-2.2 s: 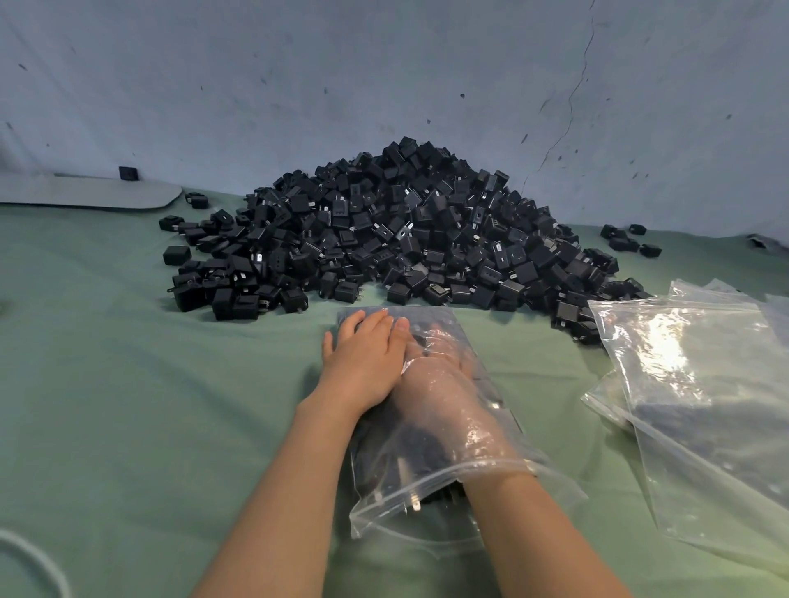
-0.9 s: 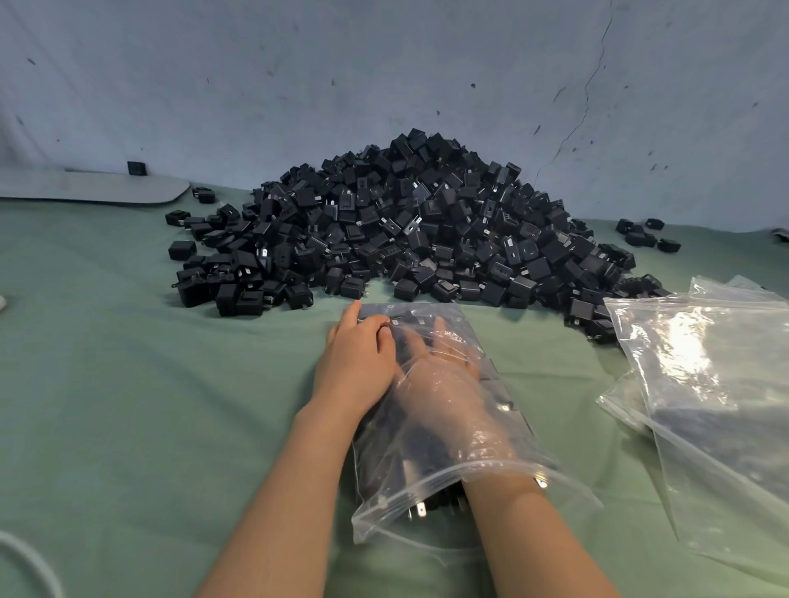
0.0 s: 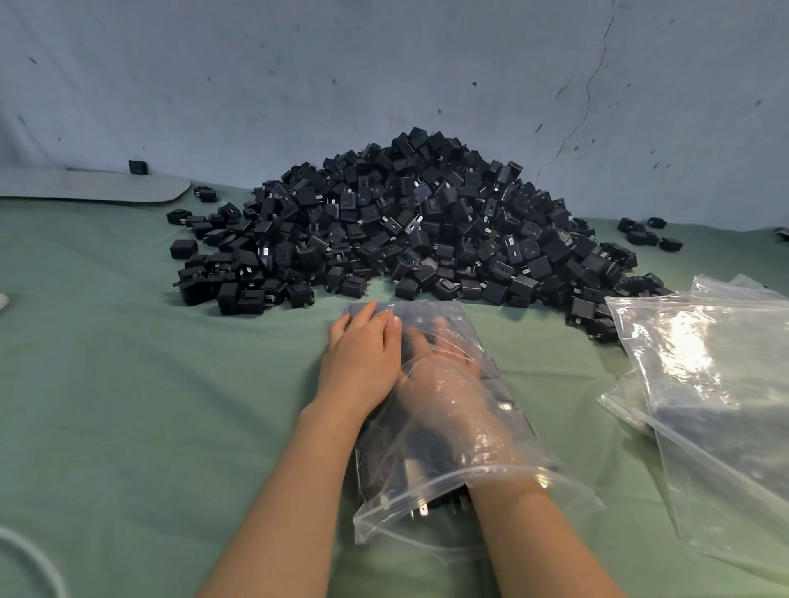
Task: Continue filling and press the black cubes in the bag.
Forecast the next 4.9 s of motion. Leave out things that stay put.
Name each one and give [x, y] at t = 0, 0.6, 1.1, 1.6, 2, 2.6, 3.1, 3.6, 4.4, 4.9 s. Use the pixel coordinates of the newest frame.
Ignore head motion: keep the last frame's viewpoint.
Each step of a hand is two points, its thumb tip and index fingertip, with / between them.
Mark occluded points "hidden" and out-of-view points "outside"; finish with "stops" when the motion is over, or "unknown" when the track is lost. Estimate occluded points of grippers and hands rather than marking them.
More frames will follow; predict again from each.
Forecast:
clear zip bag of black chargers: [434, 425] [433, 424] [433, 423] [438, 423] [425, 426] [421, 433] stops
left hand: [391, 316]/[392, 311] [395, 315]/[393, 309] [403, 316]/[405, 306] [398, 309]/[407, 319] [391, 324]/[390, 311] [391, 321]/[390, 305] [394, 317]/[392, 308] [390, 316]/[393, 310] [364, 307]/[359, 292] [352, 297]/[369, 313]
right hand: [383, 360]/[403, 320] [382, 367]/[403, 321] [382, 372]/[404, 317] [373, 455]/[381, 391] [425, 296]/[412, 295] [430, 317]/[415, 306] [423, 318]/[408, 307] [407, 299]/[394, 299] [434, 307]/[418, 304] [396, 308]/[409, 303]

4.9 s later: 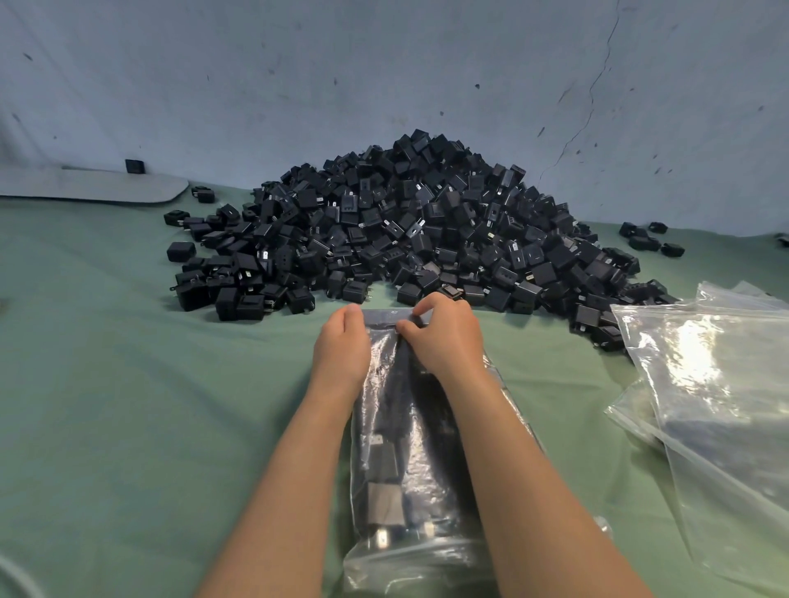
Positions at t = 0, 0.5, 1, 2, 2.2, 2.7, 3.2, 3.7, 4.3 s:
clear zip bag of black chargers: [424, 444] [424, 443] [424, 443] [423, 445] [426, 427] stops
black cube charger: [354, 291] [354, 291] [354, 291] [354, 291] [354, 291] [359, 298] [365, 307] [372, 318] [481, 407]
left hand: [354, 304]/[372, 321] [351, 303]/[370, 322] [349, 301]/[363, 303] [351, 297]/[359, 306] [327, 303]/[337, 305] [318, 314]/[319, 309] [318, 318]/[320, 308] [358, 294]/[384, 308] [453, 393]/[435, 391]
right hand: [399, 316]/[412, 310] [400, 314]/[414, 309] [423, 319]/[413, 312] [428, 314]/[415, 312] [388, 301]/[382, 292] [353, 302]/[356, 289] [347, 298]/[345, 305] [357, 290]/[377, 303] [459, 445]/[441, 401]

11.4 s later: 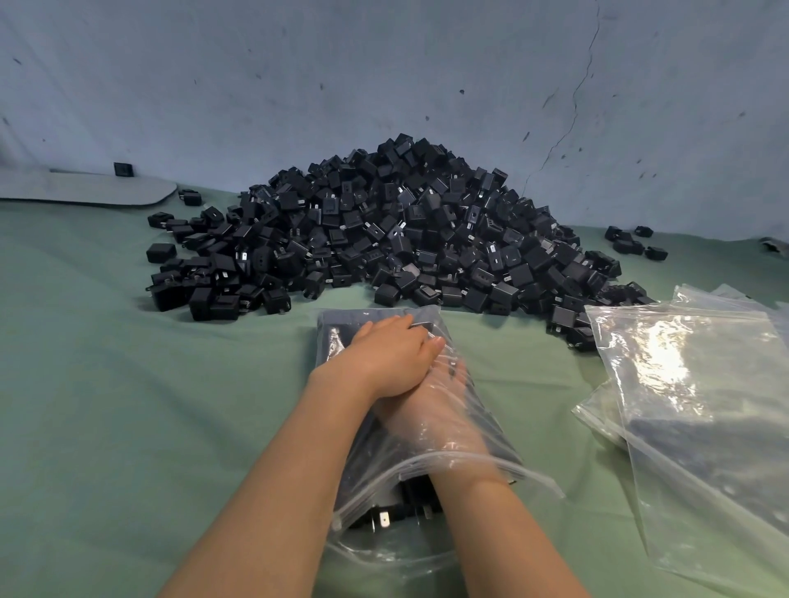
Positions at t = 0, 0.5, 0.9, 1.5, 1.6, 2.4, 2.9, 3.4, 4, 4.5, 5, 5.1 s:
clear zip bag of black chargers: [413, 432] [414, 434] [410, 431] [396, 438] [397, 439] [396, 441] [391, 438] [397, 418] stops
black cube charger: [277, 301] [277, 301] [277, 301] [277, 301] [277, 301] [277, 301] [277, 301] [285, 298] [295, 294] [383, 346] [463, 393] [459, 416]
left hand: [437, 335]/[432, 336] [436, 336]/[426, 335] [371, 316]/[360, 293] [347, 321]/[334, 297] [347, 321]/[334, 298] [341, 319]/[324, 295] [320, 313]/[327, 304] [202, 290]/[201, 281] [282, 272]/[293, 268] [380, 351]/[368, 347] [436, 532]/[424, 475] [420, 506]/[420, 485]

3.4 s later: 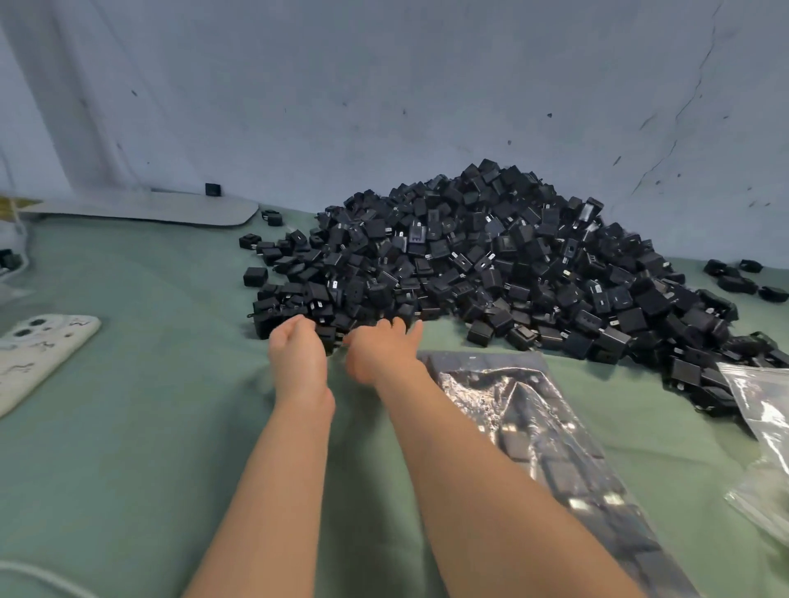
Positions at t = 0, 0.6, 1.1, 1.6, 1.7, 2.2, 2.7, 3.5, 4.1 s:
clear zip bag of black chargers: [536, 462] [536, 462] [536, 462] [526, 492] [526, 495] [546, 489] [543, 512] [531, 507] [528, 507]
black cube charger: [388, 338] [410, 340] [518, 412] [642, 491] [651, 526] hidden hidden hidden hidden
left hand: [309, 325]/[308, 315] [401, 317]/[411, 313] [523, 420]/[501, 410] outside/[586, 579] outside/[581, 590] [652, 587]/[651, 587] [546, 434]/[551, 429] [464, 397]/[435, 354] [462, 398]/[435, 354]
right hand: [363, 356]/[357, 343] [409, 327]/[403, 344] [535, 495]/[502, 456] [660, 539]/[640, 504] [692, 574]/[662, 556] [537, 583]/[507, 541] [463, 461]/[454, 426] [457, 442]/[444, 432] [454, 441]/[441, 421]

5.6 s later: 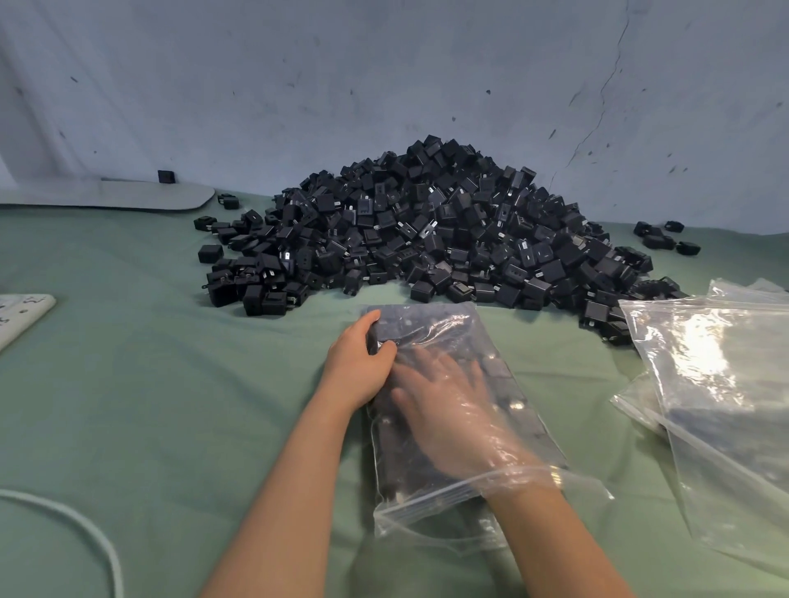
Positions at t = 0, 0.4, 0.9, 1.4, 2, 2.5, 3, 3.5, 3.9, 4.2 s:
clear zip bag of black chargers: [450, 422] [446, 412] [450, 407] [450, 407] [450, 407] [450, 407] [455, 394] [447, 416] stops
black cube charger: [274, 303] [274, 303] [274, 303] [336, 321] [447, 352] [550, 419] hidden hidden hidden hidden
left hand: [388, 340]/[376, 306] [390, 341]/[379, 306] [247, 309]/[249, 304] [240, 302]/[242, 300] [441, 331]/[445, 330] [515, 460]/[481, 408] [492, 438]/[493, 440] [496, 409]/[482, 417] [393, 332]/[398, 318] [393, 331]/[379, 303]
right hand: [398, 381]/[389, 350] [459, 482]/[434, 494] [298, 314]/[285, 287] [280, 318]/[282, 297] [426, 404]/[412, 383] [532, 452]/[502, 412] [435, 466]/[421, 431] [420, 378]/[421, 344] [409, 363]/[391, 343] [407, 365]/[395, 340]

